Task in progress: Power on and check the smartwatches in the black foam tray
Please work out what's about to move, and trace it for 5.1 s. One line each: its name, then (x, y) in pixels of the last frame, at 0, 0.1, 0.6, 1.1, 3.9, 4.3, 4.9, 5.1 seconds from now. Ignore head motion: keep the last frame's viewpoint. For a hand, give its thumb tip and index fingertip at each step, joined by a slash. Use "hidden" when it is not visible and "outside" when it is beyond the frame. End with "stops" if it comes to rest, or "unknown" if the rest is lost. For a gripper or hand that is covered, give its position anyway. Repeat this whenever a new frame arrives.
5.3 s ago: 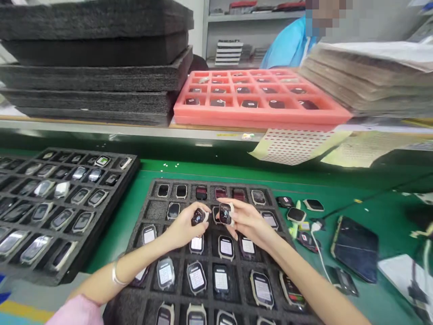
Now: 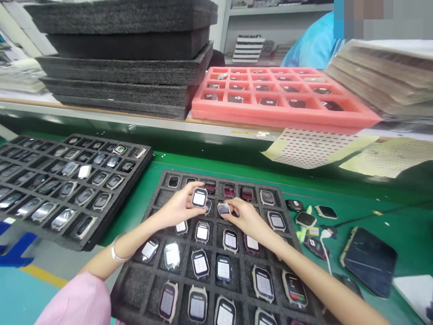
silver smartwatch: (200, 197) (185, 191) (176, 193) (168, 195) stops
silver smartwatch: (223, 209) (225, 210) (234, 203) (226, 206) hidden (235, 223) (230, 210) (231, 207)
silver smartwatch: hidden hidden hidden (185, 198) hidden (201, 214) (208, 203) (206, 202)
left hand: (205, 211)/(204, 186) (190, 201)/(190, 184) (187, 197)/(182, 192) (199, 197)/(195, 200) unknown
right hand: (224, 214)/(223, 207) (225, 212)/(226, 211) (235, 198)/(227, 187) (230, 204)/(221, 188) unknown

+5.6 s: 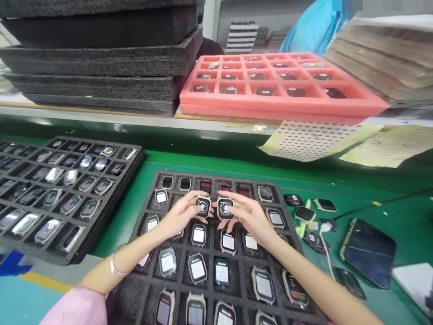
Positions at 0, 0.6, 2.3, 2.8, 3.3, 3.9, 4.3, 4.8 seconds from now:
silver smartwatch: (225, 208) (227, 206) (226, 216) hidden hidden hidden hidden hidden
silver smartwatch: (202, 207) (202, 204) (179, 204) hidden hidden hidden hidden hidden
silver smartwatch: hidden hidden (225, 202) (221, 213) (225, 204) (220, 201) stops
silver smartwatch: (167, 182) (167, 182) (166, 181) (176, 189) (190, 198) (196, 200) stops
left hand: (204, 206)/(209, 194) (204, 206)/(208, 191) (172, 178)/(167, 180) unknown
right hand: (227, 206)/(218, 191) (224, 217)/(219, 189) (214, 196)/(213, 192) (224, 228)/(207, 202) (233, 215)/(216, 190) (223, 201)/(211, 185) (222, 205)/(210, 190) (221, 205)/(209, 189)

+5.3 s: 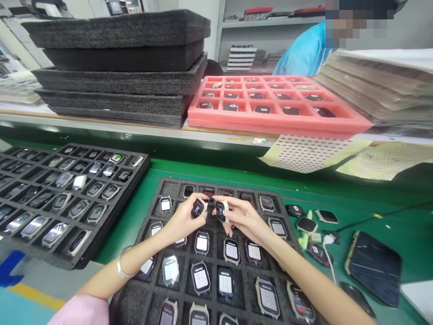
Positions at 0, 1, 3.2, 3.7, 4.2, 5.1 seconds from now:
silver smartwatch: (221, 210) (220, 211) hidden hidden hidden (205, 212)
silver smartwatch: (189, 190) (189, 190) (196, 191) (204, 199) (214, 210) (218, 209)
right hand: (223, 212)/(212, 196) (225, 209)/(212, 194) (192, 203)/(195, 197) unknown

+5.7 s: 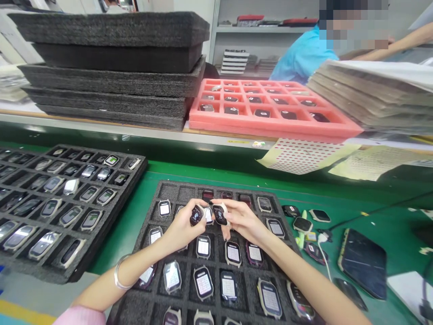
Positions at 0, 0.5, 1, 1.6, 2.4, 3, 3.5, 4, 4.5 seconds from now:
silver smartwatch: (196, 216) (195, 215) (194, 213) (197, 209) (199, 209) hidden hidden (212, 222) (196, 214)
silver smartwatch: (220, 215) (219, 216) (220, 215) (217, 211) (225, 209) hidden hidden (242, 224) (221, 216)
left hand: (204, 219)/(207, 205) (203, 218)/(207, 204) (202, 216)/(205, 202) (206, 213)/(203, 197) (199, 210)/(203, 197) unknown
right hand: (224, 215)/(212, 200) (224, 216)/(210, 201) (225, 215)/(213, 200) (223, 209)/(210, 195) (224, 205)/(219, 197) (221, 234)/(203, 215) unknown

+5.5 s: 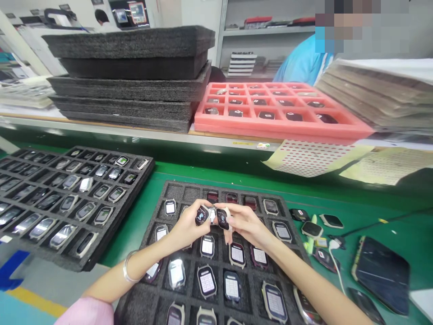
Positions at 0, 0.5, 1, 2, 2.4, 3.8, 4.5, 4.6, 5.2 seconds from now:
left hand: (208, 219)/(212, 206) (208, 219)/(211, 206) (208, 218)/(211, 205) (209, 212)/(207, 196) (203, 208)/(208, 196) (207, 217)/(210, 203) stops

